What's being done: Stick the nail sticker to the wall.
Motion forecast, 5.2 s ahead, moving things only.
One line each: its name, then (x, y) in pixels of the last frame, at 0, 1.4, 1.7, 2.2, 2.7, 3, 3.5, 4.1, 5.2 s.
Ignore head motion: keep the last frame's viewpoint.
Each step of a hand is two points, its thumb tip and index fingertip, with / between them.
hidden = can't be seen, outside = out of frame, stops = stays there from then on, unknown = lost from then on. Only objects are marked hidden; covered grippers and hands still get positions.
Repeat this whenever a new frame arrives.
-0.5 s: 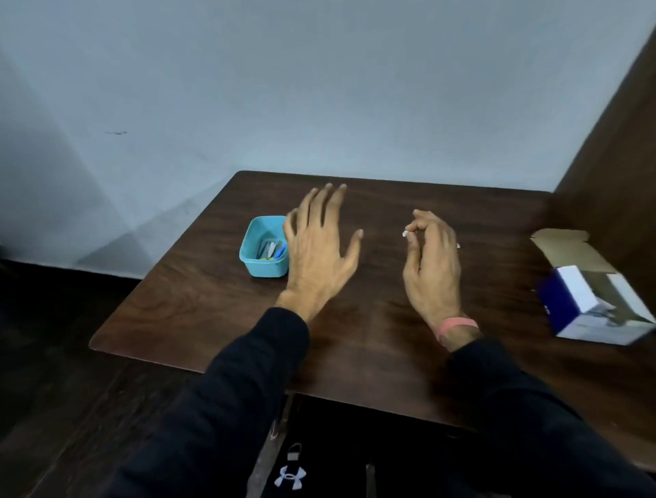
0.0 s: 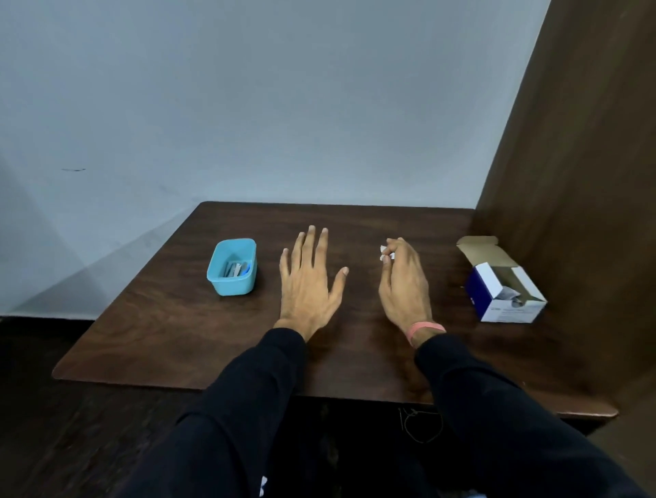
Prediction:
small white alcohol wipe: (382, 258) outside outside outside outside (397, 39) (395, 92) (391, 193) (404, 247)
left hand: (341, 267)/(320, 232) outside outside outside outside (351, 44)/(340, 14) (365, 98)/(356, 93) (373, 202)/(367, 198) (387, 251)/(386, 250)
right hand: (390, 259)/(385, 254) outside unknown

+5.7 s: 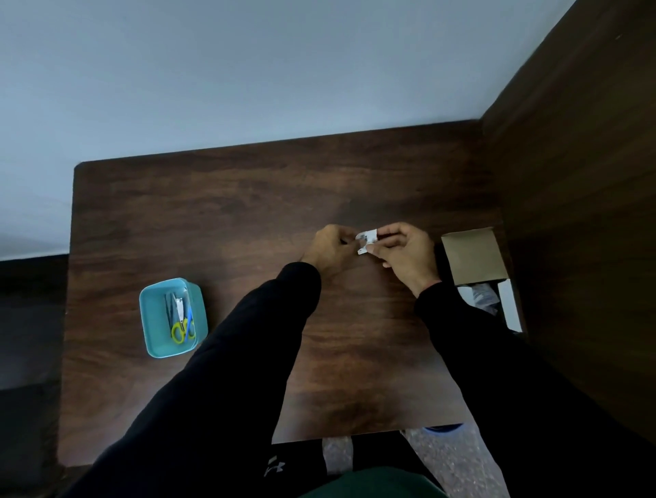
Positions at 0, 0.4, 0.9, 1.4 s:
small white printed sachet: (367, 240) (373, 245) (383, 252) (420, 284)
left hand: (362, 240)/(362, 251) (373, 247)/(368, 256) (378, 249)/(375, 246) (401, 288)/(408, 287)
right hand: (368, 248)/(378, 237) (370, 251)/(383, 249) (382, 257)/(388, 249) (414, 286)/(421, 276)

